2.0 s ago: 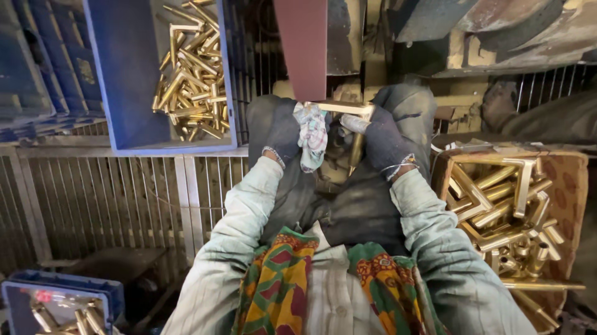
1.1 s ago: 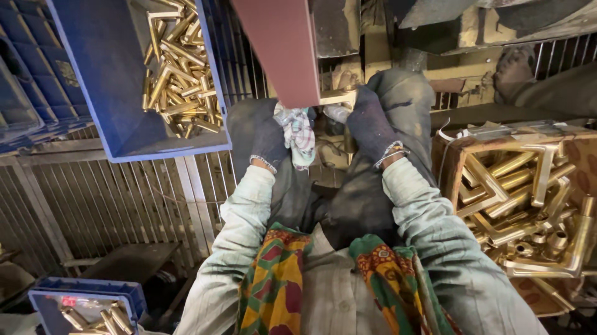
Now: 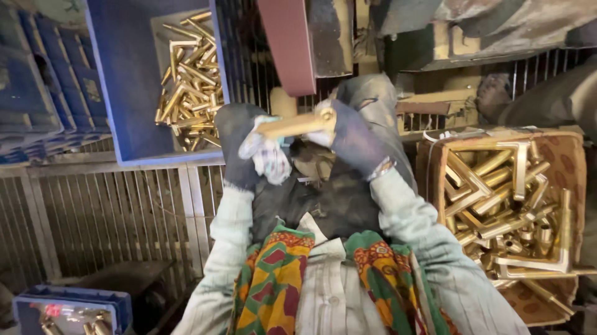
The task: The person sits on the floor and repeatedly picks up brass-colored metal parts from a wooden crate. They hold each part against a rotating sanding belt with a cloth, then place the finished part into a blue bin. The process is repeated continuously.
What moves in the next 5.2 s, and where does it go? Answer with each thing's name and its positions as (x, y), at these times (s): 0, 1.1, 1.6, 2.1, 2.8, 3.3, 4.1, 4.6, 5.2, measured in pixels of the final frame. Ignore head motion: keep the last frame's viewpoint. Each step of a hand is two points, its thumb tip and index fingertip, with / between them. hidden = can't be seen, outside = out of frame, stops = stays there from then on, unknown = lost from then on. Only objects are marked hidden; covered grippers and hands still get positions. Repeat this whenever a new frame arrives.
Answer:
L-shaped brass handle: (300, 125) (305, 108) (305, 108) (308, 106) (310, 103) (316, 118) (309, 136) (307, 106) (312, 102)
white checkered cloth: (269, 155) (287, 143) (288, 140) (286, 138) (288, 133) (294, 142) (281, 166) (285, 138) (287, 135)
left hand: (257, 122)/(265, 115) (277, 120)/(275, 115) (274, 116)/(270, 109) (269, 105)/(273, 110) (277, 91)/(283, 96) (295, 110)/(298, 113) (265, 138)/(274, 129) (272, 109)/(272, 106) (280, 94)/(284, 104)
right hand: (306, 135)/(314, 119) (307, 116)/(306, 111) (305, 112)/(304, 109) (303, 112)/(303, 110) (302, 108)/(302, 106) (307, 140)/(311, 116) (318, 152)/(324, 133) (311, 116)/(308, 113) (305, 112)/(304, 106)

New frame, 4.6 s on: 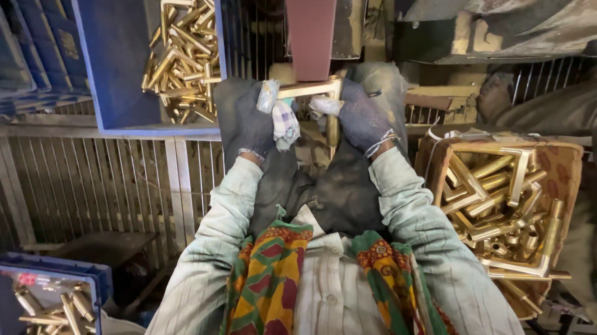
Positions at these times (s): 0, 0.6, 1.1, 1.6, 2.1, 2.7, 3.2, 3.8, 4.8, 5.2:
L-shaped brass handle: (312, 89) (318, 86) (323, 129) (323, 152) (322, 122) (346, 95) (345, 91) (343, 85) (339, 85) (336, 93)
white checkered cloth: (285, 122) (287, 118) (286, 150) (286, 173) (288, 148) (312, 120) (312, 124) (312, 116) (307, 121) (304, 123)
left hand: (273, 89)/(274, 85) (283, 73)/(286, 84) (284, 115)/(292, 113) (278, 147)/(284, 128) (286, 135)/(288, 108) (309, 97)/(310, 95) (302, 99)/(301, 94) (311, 89)/(312, 86) (301, 89)/(303, 89) (306, 100)/(302, 97)
right hand: (316, 102)/(313, 98) (311, 97)/(309, 90) (326, 153)/(333, 132) (334, 165)/(345, 142) (331, 132)/(342, 115) (349, 104)/(352, 98) (344, 98)/(344, 92) (344, 92)/(342, 84) (342, 89)/(341, 84) (340, 98)/(343, 90)

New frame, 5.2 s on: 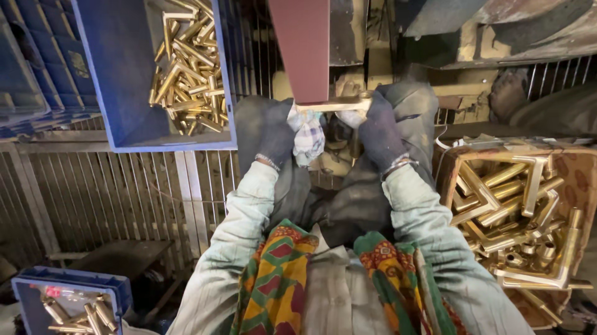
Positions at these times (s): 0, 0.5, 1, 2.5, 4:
L-shaped brass handle: (338, 106) (341, 99) (341, 99) (343, 104) (314, 124)
white checkered cloth: (307, 136) (306, 132) (305, 136) (296, 137) (283, 159)
left hand: (308, 114)/(304, 110) (299, 105)/(301, 99) (296, 111)/(295, 98) (281, 107)/(281, 96) (266, 129)/(277, 115)
right hand: (341, 113)/(344, 104) (339, 108)/(341, 98) (339, 104)/(336, 94) (320, 102)/(320, 98) (323, 130)/(336, 110)

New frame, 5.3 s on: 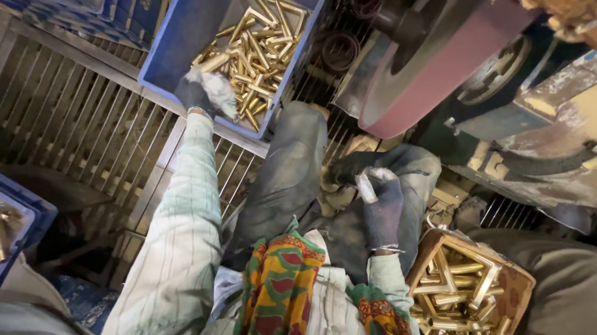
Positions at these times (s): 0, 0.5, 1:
L-shaped brass handle: (214, 63) (213, 98) (213, 98)
white checkered cloth: (219, 92) (237, 176) (259, 127)
left hand: (197, 62)/(200, 65) (228, 164)/(228, 165) (259, 118)/(253, 108)
right hand: (361, 179)/(373, 172) (402, 177)/(422, 165) (407, 185)/(440, 183)

